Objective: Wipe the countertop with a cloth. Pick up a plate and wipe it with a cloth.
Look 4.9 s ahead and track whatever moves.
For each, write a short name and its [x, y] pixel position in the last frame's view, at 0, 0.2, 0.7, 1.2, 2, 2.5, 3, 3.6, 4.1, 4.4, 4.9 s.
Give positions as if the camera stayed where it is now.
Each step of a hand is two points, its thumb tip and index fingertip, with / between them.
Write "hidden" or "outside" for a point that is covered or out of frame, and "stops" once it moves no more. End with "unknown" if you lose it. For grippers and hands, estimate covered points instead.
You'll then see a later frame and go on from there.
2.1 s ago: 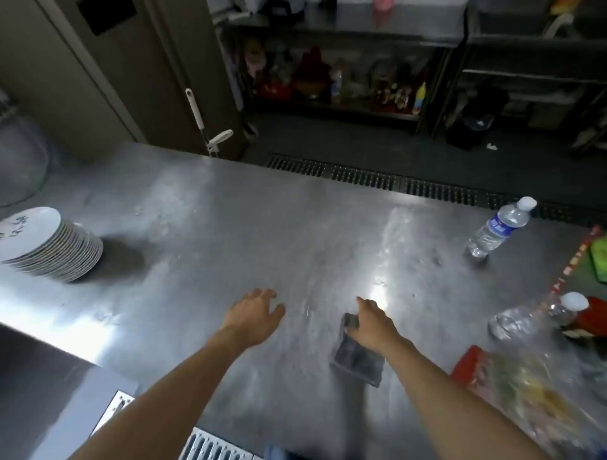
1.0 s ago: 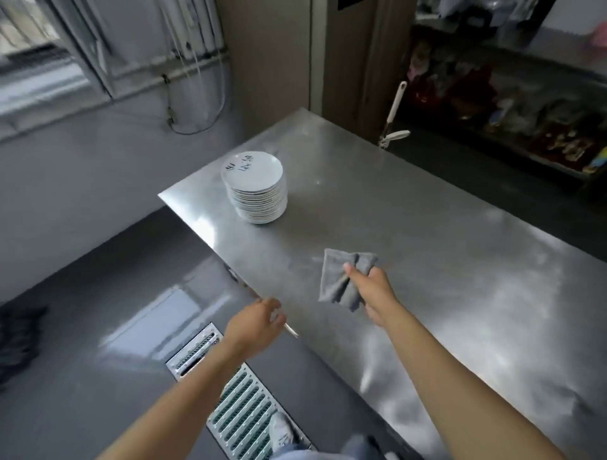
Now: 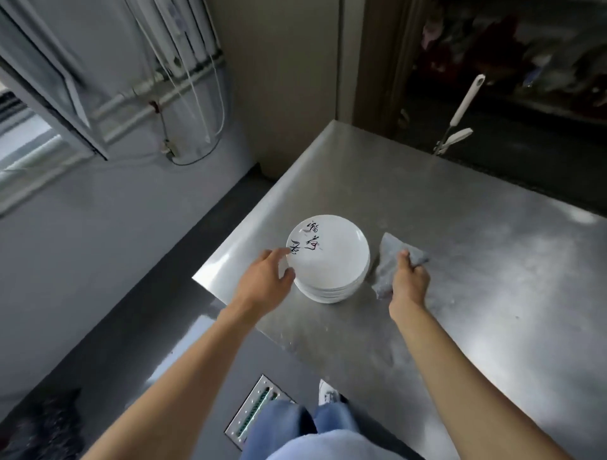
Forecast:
gray cloth: [395, 263] [393, 257] [373, 252] [381, 254] [517, 324] [463, 352] [414, 342] [425, 334] [428, 329] [409, 325] [429, 326]
white plate with black calligraphy: [328, 251] [328, 253] [329, 256] [332, 256] [431, 338] [412, 358] [406, 344] [410, 342] [403, 345] stops
left hand: [290, 265]/[290, 247] [293, 246]/[295, 227] [288, 239]/[304, 224] [295, 247]/[311, 231] [392, 325]/[407, 303] [382, 351]/[392, 327] [389, 347]/[391, 320] [392, 351]/[400, 321] [392, 348]/[389, 319] [374, 340]/[389, 323] [376, 336]/[384, 319]
right hand: [403, 250]/[396, 262] [402, 248]/[395, 258] [380, 247]/[373, 262] [387, 248]/[379, 270] [523, 325]/[502, 344] [457, 355]/[446, 347] [392, 349]/[408, 331] [406, 346]/[409, 325] [412, 335]/[408, 335] [389, 335]/[389, 319] [410, 329]/[424, 318]

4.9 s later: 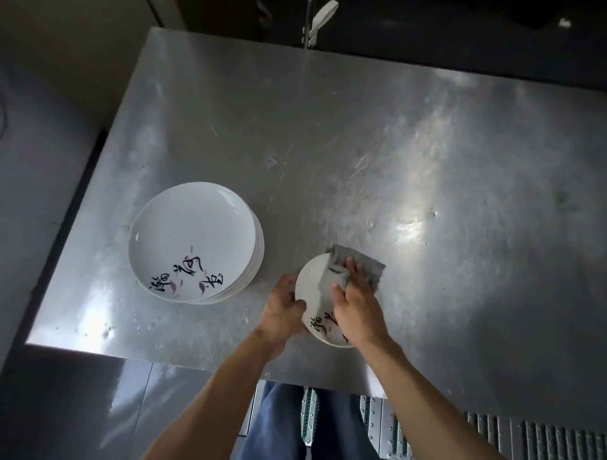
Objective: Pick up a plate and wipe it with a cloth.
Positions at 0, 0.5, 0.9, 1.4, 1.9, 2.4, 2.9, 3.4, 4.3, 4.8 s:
gray cloth: [356, 269] [337, 276] [333, 278] [344, 279] [341, 274] [340, 280] [319, 282] [358, 275] [408, 266] [366, 276]
white plate with black calligraphy: [336, 300] [337, 305] [341, 313] [336, 303] [347, 308] [345, 313] [347, 307] [335, 295] [359, 284] [350, 293]
left hand: [303, 308]/[306, 282] [310, 314]/[318, 293] [315, 319]/[325, 296] [313, 314]/[317, 282] [324, 327]/[322, 299] [324, 329]/[328, 303] [314, 307]/[322, 302] [314, 322]/[310, 304] [324, 280]/[319, 276] [335, 290]/[324, 288]
right hand: [338, 279]/[349, 258] [321, 289]/[321, 270] [325, 295]/[326, 269] [326, 300]/[325, 276] [327, 290]/[326, 269] [327, 297]/[319, 281] [318, 300]/[309, 285] [339, 289]/[338, 273] [387, 272]/[388, 262] [354, 305]/[349, 267]

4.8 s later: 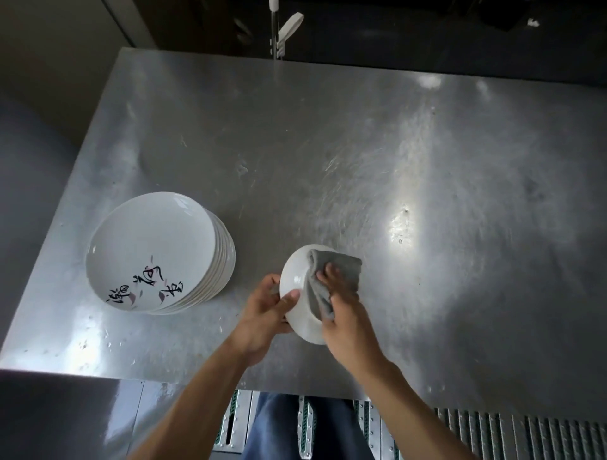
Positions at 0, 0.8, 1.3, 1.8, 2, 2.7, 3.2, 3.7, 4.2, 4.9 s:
gray cloth: [335, 276] [311, 293] [318, 260] [305, 259] [288, 268] [312, 259] [277, 269] [309, 256] [274, 272] [276, 279]
white plate with black calligraphy: [318, 294] [307, 289] [308, 302] [304, 293] [309, 296] [292, 288] [297, 304] [292, 291] [303, 303] [307, 300]
left hand: [301, 292]/[292, 290] [285, 291]/[283, 275] [291, 292]/[291, 281] [288, 291]/[291, 288] [292, 299]/[298, 291] [285, 301]/[290, 287] [286, 300]/[293, 291] [286, 304]/[287, 286] [289, 303]/[290, 287] [286, 301]/[291, 290]
right hand: [324, 307]/[317, 269] [316, 321]/[304, 293] [309, 275]/[300, 256] [304, 275]/[297, 252] [298, 286]/[284, 265] [317, 271]/[304, 252] [283, 291]/[265, 272] [312, 267]/[304, 253] [288, 294]/[270, 275] [288, 296]/[272, 278]

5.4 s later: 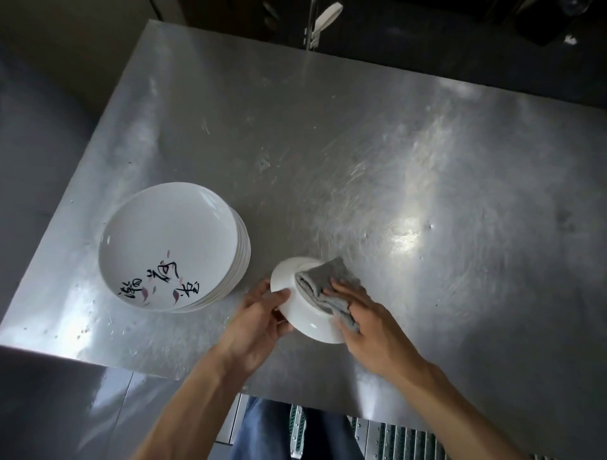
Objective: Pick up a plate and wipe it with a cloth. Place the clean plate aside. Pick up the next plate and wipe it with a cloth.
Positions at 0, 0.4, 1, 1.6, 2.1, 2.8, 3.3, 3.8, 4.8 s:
gray cloth: [329, 287] [378, 267] [407, 266] [421, 268] [391, 253] [273, 262] [235, 257] [313, 239] [330, 343]
white plate with black calligraphy: [314, 300] [338, 290] [339, 282] [346, 260] [357, 253] stops
white plate with black calligraphy: [168, 247] [168, 247] [168, 247] [168, 247] [168, 247] [168, 247] [179, 248] [244, 245] [338, 336]
left hand: [294, 294]/[295, 279] [304, 265]/[307, 270] [296, 298]/[296, 259] [309, 281]/[316, 246] [329, 265]/[321, 243] [255, 249]/[239, 205] [108, 279]/[111, 256] [181, 272]/[173, 225] [305, 357]/[313, 312]
right hand: [335, 313]/[324, 286] [363, 275]/[369, 259] [410, 273]/[407, 259] [432, 265]/[427, 252] [407, 244]/[404, 234] [275, 248]/[269, 235] [237, 233]/[235, 234] [323, 211]/[323, 216] [341, 369]/[311, 334]

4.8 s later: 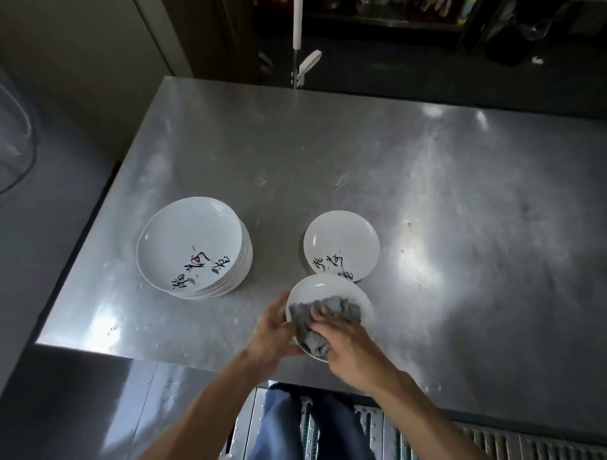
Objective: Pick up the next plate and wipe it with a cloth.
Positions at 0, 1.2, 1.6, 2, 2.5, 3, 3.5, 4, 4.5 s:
gray cloth: [322, 322] [333, 323] [342, 286] [332, 310] [331, 299] [302, 304] [307, 304] [307, 297] [335, 301]
white plate with black calligraphy: [330, 318] [326, 322] [327, 294] [314, 300] [323, 323] [322, 323] [322, 328] [323, 325] [315, 318]
left hand: [301, 333]/[306, 295] [292, 337]/[304, 301] [300, 305]/[308, 273] [284, 312]/[294, 276] [290, 329]/[300, 290] [298, 326]/[304, 317] [293, 340]/[303, 321] [295, 330]/[305, 309] [290, 336]/[288, 305]
right hand: [333, 343]/[306, 315] [339, 346]/[316, 318] [340, 299]/[329, 276] [341, 328]/[322, 311] [327, 314]/[313, 285] [314, 324]/[290, 300] [309, 323]/[293, 301] [296, 309]/[290, 297] [312, 308]/[313, 295]

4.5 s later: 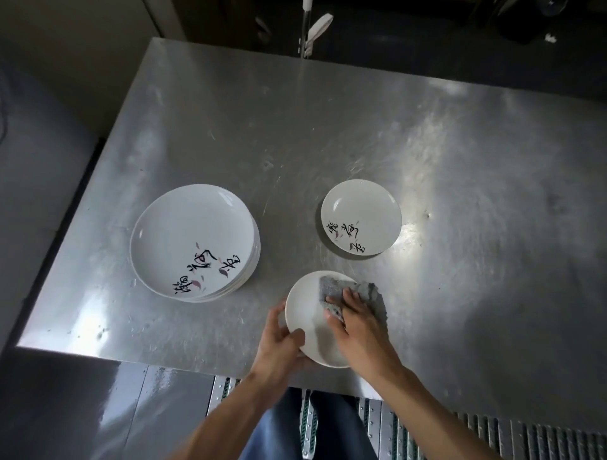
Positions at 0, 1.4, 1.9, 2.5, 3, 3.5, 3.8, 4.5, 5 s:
gray cloth: [353, 302] [336, 303] [341, 303] [341, 308] [367, 283] [369, 299] [338, 324] [357, 304] [314, 294]
white plate with black calligraphy: [330, 319] [334, 339] [330, 331] [321, 321] [337, 311] [336, 329] [330, 319] [327, 322] [323, 334]
left hand: [305, 341]/[302, 307] [301, 343]/[318, 321] [302, 334]/[300, 330] [292, 334]/[299, 297] [311, 313]/[305, 303] [319, 324]/[311, 321] [304, 317]/[304, 309] [308, 317]/[304, 300] [306, 320]/[306, 300]
right hand: [328, 309]/[328, 294] [322, 318]/[315, 305] [328, 314]/[325, 311] [335, 322]/[328, 315] [359, 293]/[366, 288] [369, 318]/[361, 284] [330, 353]/[317, 324] [351, 319]/[348, 289] [314, 313]/[301, 287]

